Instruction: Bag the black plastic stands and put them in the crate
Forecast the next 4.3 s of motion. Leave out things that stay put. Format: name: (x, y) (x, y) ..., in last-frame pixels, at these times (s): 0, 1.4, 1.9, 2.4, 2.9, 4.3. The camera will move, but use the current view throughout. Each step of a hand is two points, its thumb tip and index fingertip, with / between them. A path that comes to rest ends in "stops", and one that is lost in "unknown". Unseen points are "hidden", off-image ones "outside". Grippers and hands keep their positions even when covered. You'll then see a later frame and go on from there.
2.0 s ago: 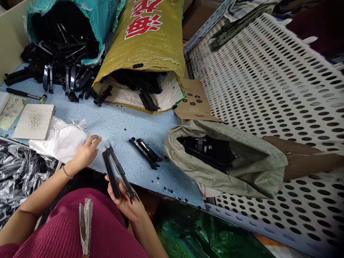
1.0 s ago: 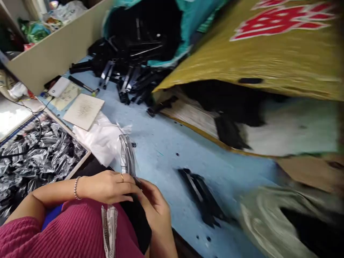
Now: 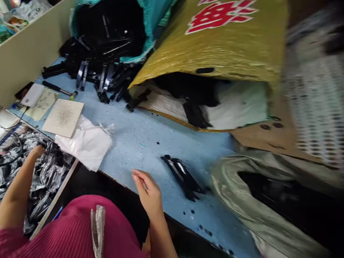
black plastic stand: (183, 178) (115, 150) (114, 148) (107, 163) (105, 161) (40, 164)
small clear plastic bag: hidden hidden hidden (92, 140) (94, 141) (40, 163)
right hand: (141, 176)/(138, 173) (114, 157)/(107, 159) (113, 157)/(109, 158) (107, 173)/(98, 177) (105, 169)/(97, 172) (112, 167)/(111, 165)

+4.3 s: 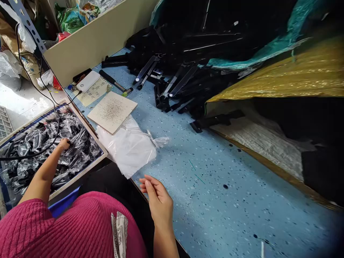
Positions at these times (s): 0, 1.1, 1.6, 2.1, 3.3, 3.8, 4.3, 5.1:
white crate of bagged stands: (49, 156) (49, 156) (49, 156) (49, 156) (49, 156) (51, 160) (52, 163) (44, 167)
left hand: (72, 142)/(69, 139) (87, 166)/(93, 157) (89, 163)/(95, 155) (109, 187)/(118, 184) unknown
right hand: (146, 180)/(143, 176) (201, 212)/(195, 206) (203, 217)/(191, 201) (162, 215)/(160, 209) unknown

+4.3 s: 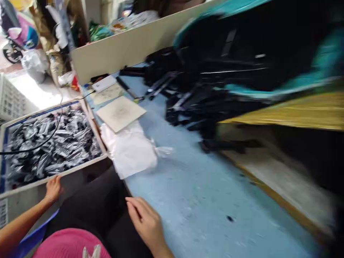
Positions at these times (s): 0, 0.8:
white crate of bagged stands: (53, 145) (43, 149)
left hand: (65, 186)/(63, 177) (64, 177)/(60, 171)

